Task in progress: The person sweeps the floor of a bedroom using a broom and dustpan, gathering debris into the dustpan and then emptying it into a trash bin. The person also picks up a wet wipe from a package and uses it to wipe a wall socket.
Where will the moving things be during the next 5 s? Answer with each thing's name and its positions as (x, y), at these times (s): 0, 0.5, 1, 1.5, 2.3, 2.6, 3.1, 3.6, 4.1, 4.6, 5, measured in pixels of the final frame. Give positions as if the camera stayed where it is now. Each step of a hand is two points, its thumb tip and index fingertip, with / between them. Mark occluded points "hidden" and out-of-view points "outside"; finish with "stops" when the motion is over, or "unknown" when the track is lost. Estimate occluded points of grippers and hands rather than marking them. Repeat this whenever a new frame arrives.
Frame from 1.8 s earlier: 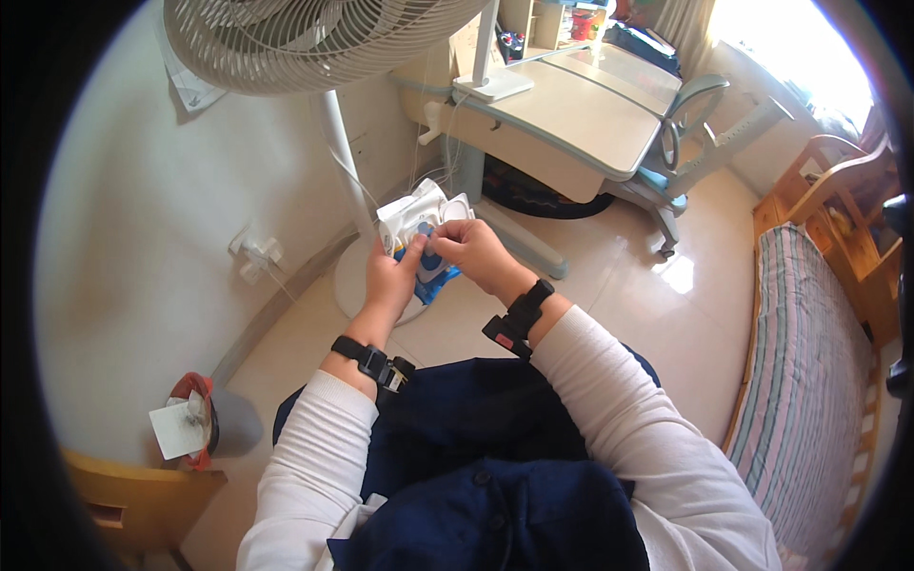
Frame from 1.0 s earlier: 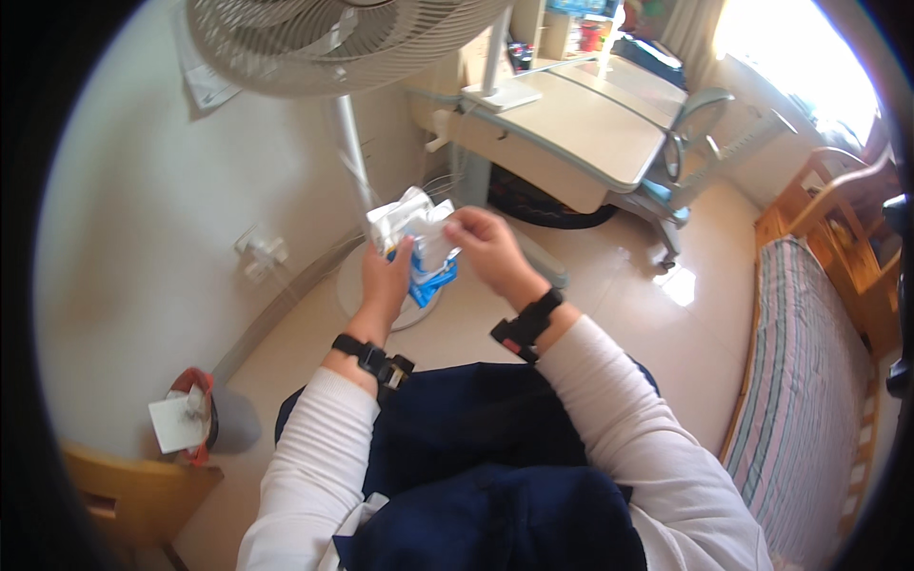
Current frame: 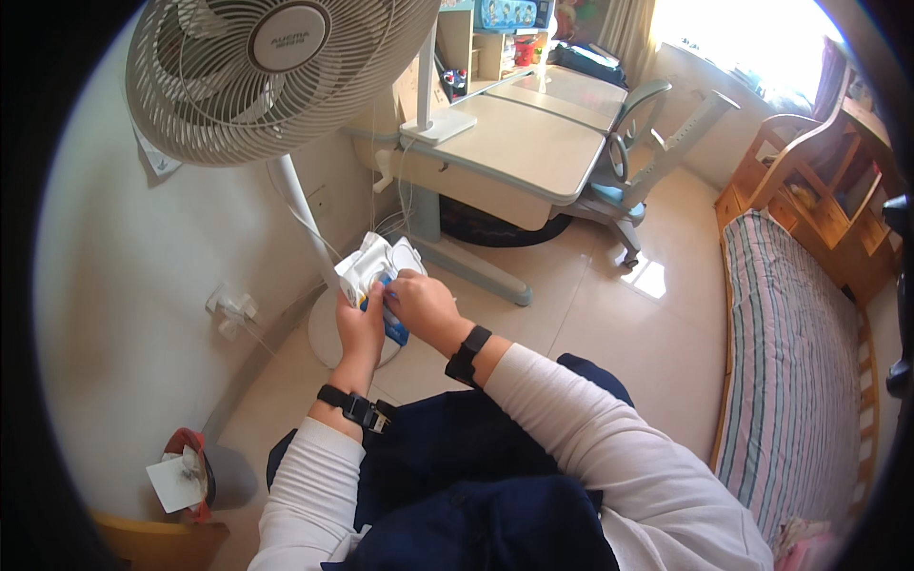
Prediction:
blue and white wet wipe pack: (380, 280) (383, 283) (374, 282) (379, 287) (376, 287) (375, 282) (516, 161) (535, 158) stops
white wet wipe: (410, 288) (409, 307) (400, 286) (457, 280) (427, 279) (443, 323) (487, 218) (404, 279) (389, 271) (383, 276) (386, 282)
left hand: (377, 282)/(363, 272) (382, 283)/(369, 271) (370, 274)/(359, 265) (358, 270)/(361, 269) (377, 280)/(363, 271) (372, 272)/(357, 265) (371, 270)/(345, 252) (400, 285)/(398, 275) (384, 279)/(380, 281) stops
right hand: (386, 296)/(396, 300) (393, 288)/(391, 291) (419, 261)/(414, 260) (461, 222)/(462, 225) (398, 298)/(429, 254) (403, 284)/(412, 285) (507, 171)/(502, 179) (412, 271)/(406, 248) (407, 274)/(416, 268) (397, 275)/(402, 279) (403, 264)/(410, 280)

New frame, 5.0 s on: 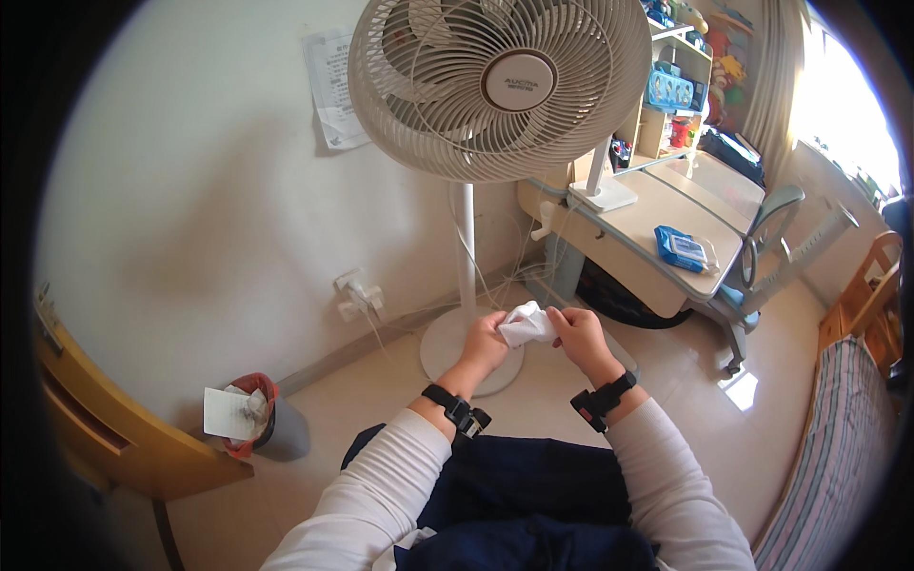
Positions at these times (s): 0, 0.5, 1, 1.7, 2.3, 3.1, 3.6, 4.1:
white wet wipe: (527, 324) (533, 313) (538, 306) (529, 325) (545, 322) (548, 319) (543, 317) (537, 313)
left hand: (522, 322)/(521, 326) (516, 317)/(514, 317) (508, 305)/(504, 315) (516, 311)/(508, 316) (518, 314)/(513, 320) (518, 314)/(513, 326) (504, 303)/(498, 318) (525, 312)/(529, 311)
right hand: (549, 313)/(550, 330) (564, 301)/(565, 318) (573, 294)/(566, 305) (553, 318)/(553, 321) (576, 292)/(573, 302) (585, 288)/(574, 295) (584, 288)/(573, 294) (559, 298)/(547, 301)

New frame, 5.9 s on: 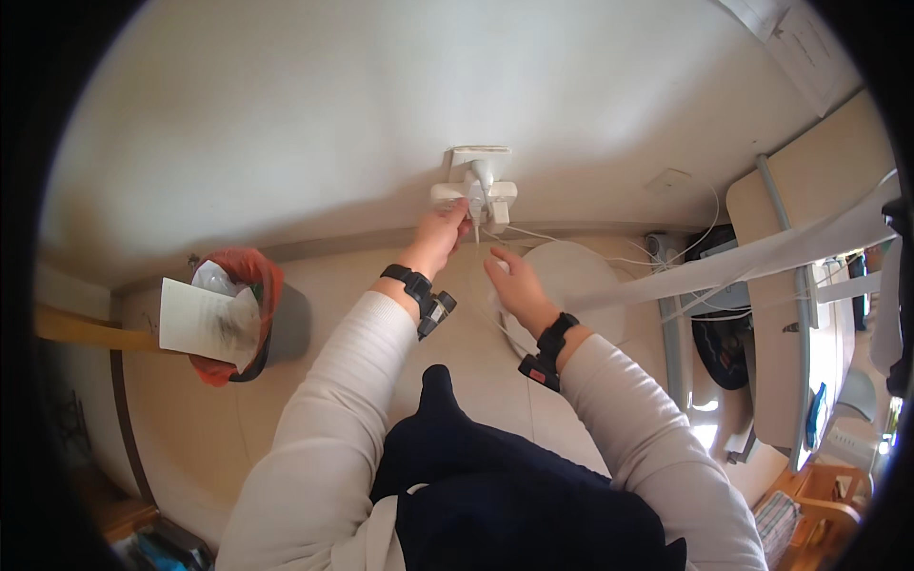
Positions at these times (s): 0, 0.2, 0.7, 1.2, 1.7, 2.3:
white wet wipe: (500, 307) (488, 288) (510, 312) (537, 342) (678, 399) (693, 444)
white fan plug with cord: (476, 210) (475, 210) (467, 278) (566, 278) (809, 393) hidden
left hand: (460, 200)/(464, 214) (466, 200)/(470, 218) (468, 196)/(472, 212) (510, 338)/(514, 318) (498, 305)/(490, 302) (693, 383)/(682, 384)
right hand: (491, 269)/(493, 263) (478, 247)/(479, 244) (477, 301)/(482, 310) (542, 302)/(533, 322) (722, 353)/(693, 367) (714, 420)/(704, 389)

